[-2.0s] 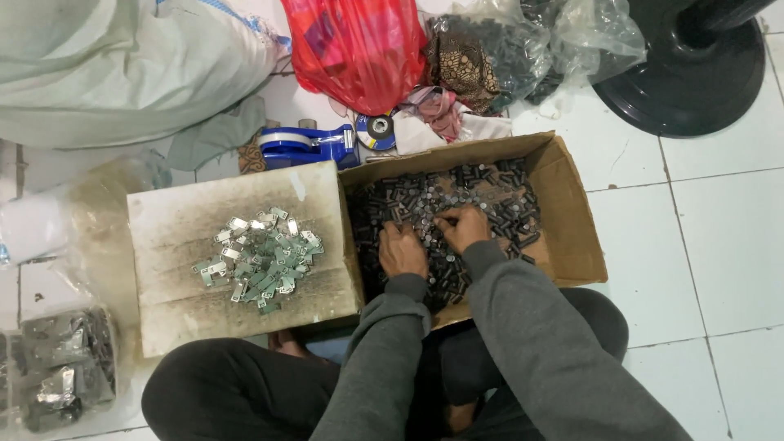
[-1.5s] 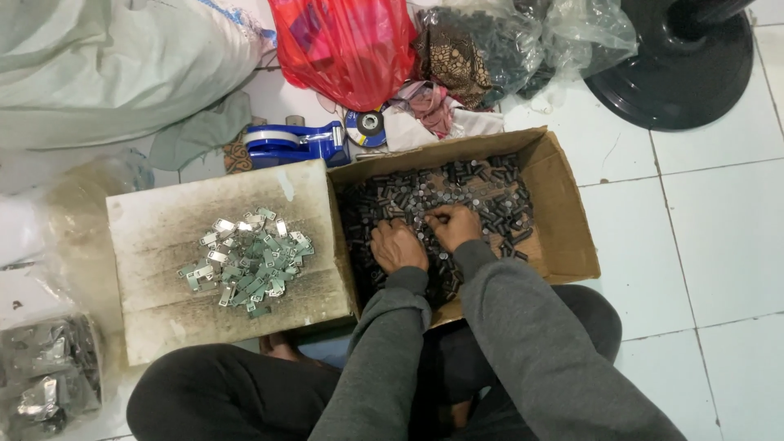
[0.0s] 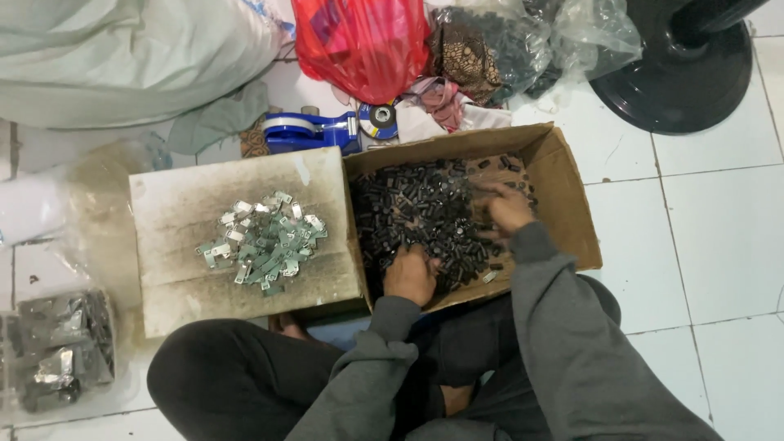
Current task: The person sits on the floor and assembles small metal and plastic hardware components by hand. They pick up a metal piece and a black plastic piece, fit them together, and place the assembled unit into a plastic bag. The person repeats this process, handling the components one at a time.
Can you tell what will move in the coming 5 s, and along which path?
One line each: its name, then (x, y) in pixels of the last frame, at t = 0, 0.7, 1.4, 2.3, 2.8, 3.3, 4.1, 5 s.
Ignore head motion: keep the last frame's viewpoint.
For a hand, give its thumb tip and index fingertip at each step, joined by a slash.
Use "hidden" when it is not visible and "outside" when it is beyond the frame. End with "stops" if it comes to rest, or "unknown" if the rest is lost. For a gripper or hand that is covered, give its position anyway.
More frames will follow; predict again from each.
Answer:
pile of small black plastic pieces: (426, 220) (415, 221) (412, 212) (430, 221) stops
pile of small metal plates: (263, 241) (263, 241) (263, 241) (263, 241) (267, 223) (262, 221) (260, 216) (275, 221)
left hand: (437, 261)/(424, 262) (408, 256)/(394, 260) (421, 280)/(409, 268) (325, 279)/(309, 260) (265, 253)/(202, 225) (238, 245)/(227, 218) (210, 251)/(199, 229) (67, 305)/(105, 308)
right hand: (472, 204)/(471, 188) (481, 240)/(487, 226) (424, 244)/(421, 216) (342, 247)/(342, 235) (273, 285)/(263, 214) (236, 247)/(232, 230) (228, 241)/(221, 217) (126, 272)/(137, 275)

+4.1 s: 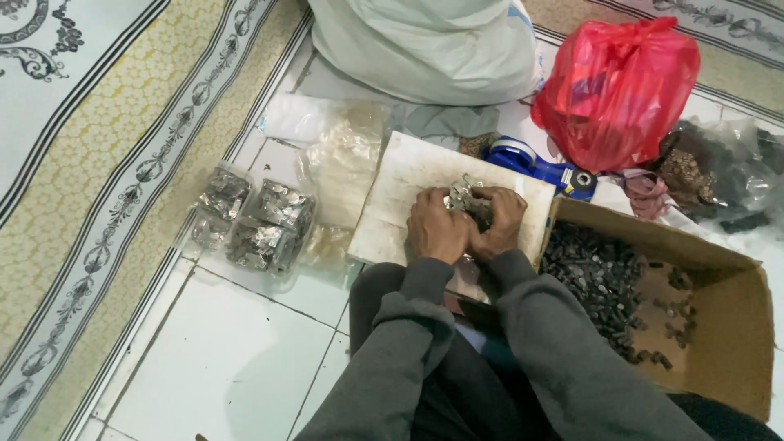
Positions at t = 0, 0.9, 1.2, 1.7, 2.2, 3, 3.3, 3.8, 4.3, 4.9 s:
small clear plastic bag: hidden (329, 212) (323, 207) (355, 225) (433, 251) (416, 243) (393, 234) (391, 221) stops
left hand: (453, 213)/(447, 192) (317, 197)/(323, 213) (321, 187)/(323, 207) (360, 209)/(352, 220) (428, 275)/(424, 270) (405, 231)/(411, 225) (431, 222)/(445, 209) (443, 225)/(452, 202) (447, 229)/(457, 208) (448, 233)/(459, 212)
right hand: (464, 212)/(473, 192) (345, 195)/(348, 201) (337, 191)/(338, 187) (368, 199)/(372, 197) (438, 258)/(439, 255) (429, 234)/(429, 219) (460, 259)/(513, 213) (455, 214)/(465, 206) (479, 209)/(481, 208) (520, 183)/(509, 211)

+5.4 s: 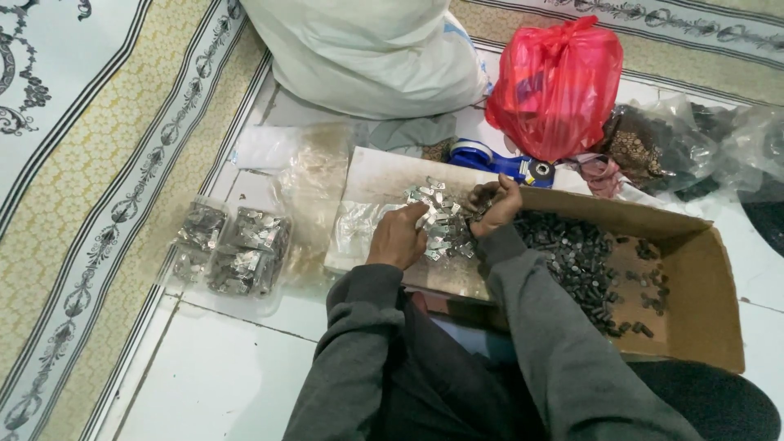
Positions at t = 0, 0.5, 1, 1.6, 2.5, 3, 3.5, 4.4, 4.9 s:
pile of small metal plates: (445, 220) (446, 223) (435, 212) (428, 215) (428, 216) (431, 210) (429, 236) (434, 217) (442, 220)
small clear plastic bag: (360, 229) (360, 228) (361, 229) (357, 236) (354, 236) (349, 236) (351, 190) (364, 214) (369, 210)
left hand: (418, 230)/(426, 209) (419, 231)/(427, 210) (422, 230)/(426, 205) (425, 233)/(427, 206) (424, 231)/(425, 210) (411, 223)/(418, 200) (333, 164)/(349, 132) (408, 206)/(421, 169) (429, 208)/(442, 175)
right hand: (502, 175)/(488, 188) (518, 168)/(499, 180) (456, 179)/(450, 198) (443, 193)/(443, 200) (453, 206)/(437, 200) (433, 220)/(433, 214) (378, 156)/(386, 170) (415, 244)/(444, 184) (439, 223)/(437, 217)

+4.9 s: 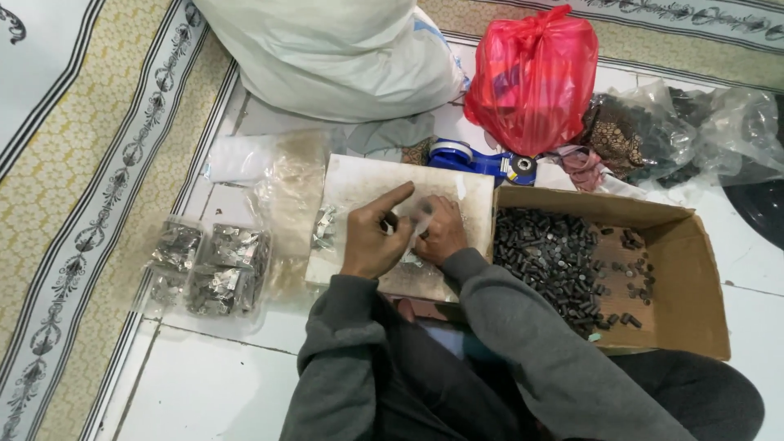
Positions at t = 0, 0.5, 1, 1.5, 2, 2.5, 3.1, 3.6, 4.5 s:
pile of small metal plates: (421, 225) (424, 236) (433, 244) (442, 249) (433, 251) (429, 258) (429, 242) (425, 231) (434, 236)
left hand: (402, 220)/(412, 186) (407, 215)/(414, 183) (412, 220)/(419, 185) (412, 225)/(418, 192) (415, 222)/(418, 188) (415, 221)/(418, 187) (399, 216)/(394, 178) (404, 217)/(400, 182) (407, 220)/(405, 184)
right hand: (418, 229)/(416, 223) (425, 200)/(432, 212) (456, 179)/(460, 199) (499, 159)/(500, 179) (455, 171)/(452, 183) (447, 192)/(430, 184) (394, 279)/(454, 231) (402, 219)/(411, 209) (452, 180)/(445, 198)

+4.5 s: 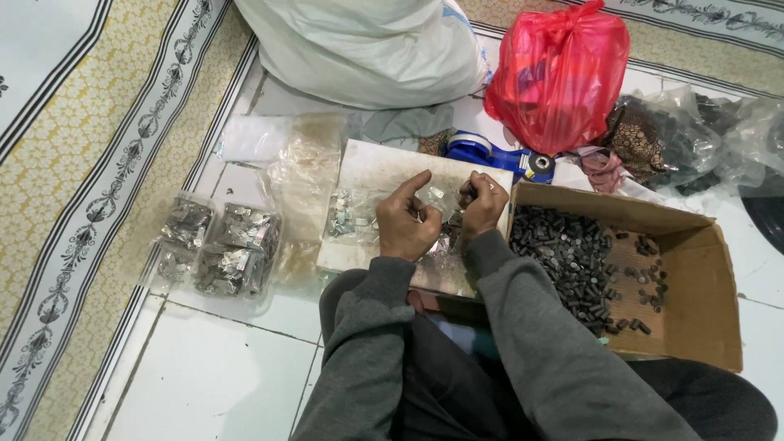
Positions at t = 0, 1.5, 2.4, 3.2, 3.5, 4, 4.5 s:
pile of small metal plates: (451, 229) (450, 232) (437, 216) (445, 224) (457, 229) (467, 223) (468, 194)
left hand: (428, 211)/(429, 174) (434, 212)/(436, 176) (415, 206)/(413, 168) (423, 209)/(424, 171) (434, 216)/(440, 182) (441, 223)/(448, 188) (441, 219)/(444, 183)
right hand: (475, 173)/(466, 191) (468, 179)/(468, 183) (428, 244)/(442, 187) (455, 189)/(450, 204) (493, 173)/(470, 199) (510, 179)/(495, 194) (500, 161)/(478, 178)

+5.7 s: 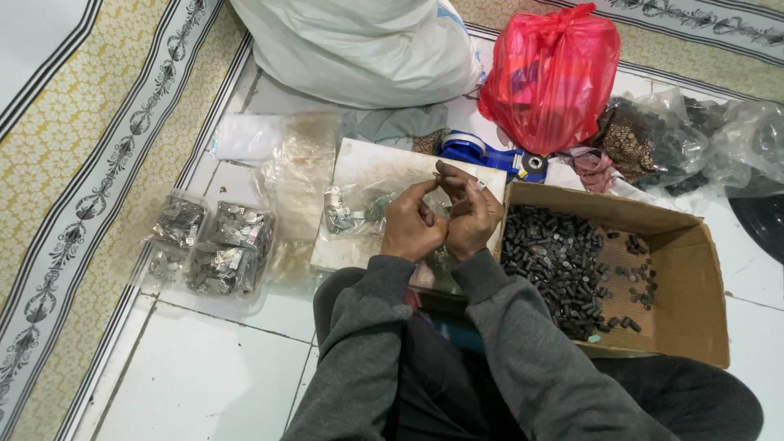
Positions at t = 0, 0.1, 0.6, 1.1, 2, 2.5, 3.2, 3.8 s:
pile of small metal plates: (456, 198) (456, 199) (444, 244) (444, 214) (451, 222) (459, 221) (474, 187) (453, 192)
left hand: (437, 219)/(438, 182) (438, 219)/(439, 183) (436, 221)/(437, 183) (419, 210)/(417, 170) (425, 213)/(427, 177) (428, 217)/(432, 179) stops
right hand: (471, 181)/(446, 181) (469, 183)/(447, 174) (465, 195)/(458, 166) (414, 246)/(446, 199) (486, 171)/(466, 186) (498, 176)/(484, 189) (497, 144)/(485, 160) (465, 155)/(462, 180)

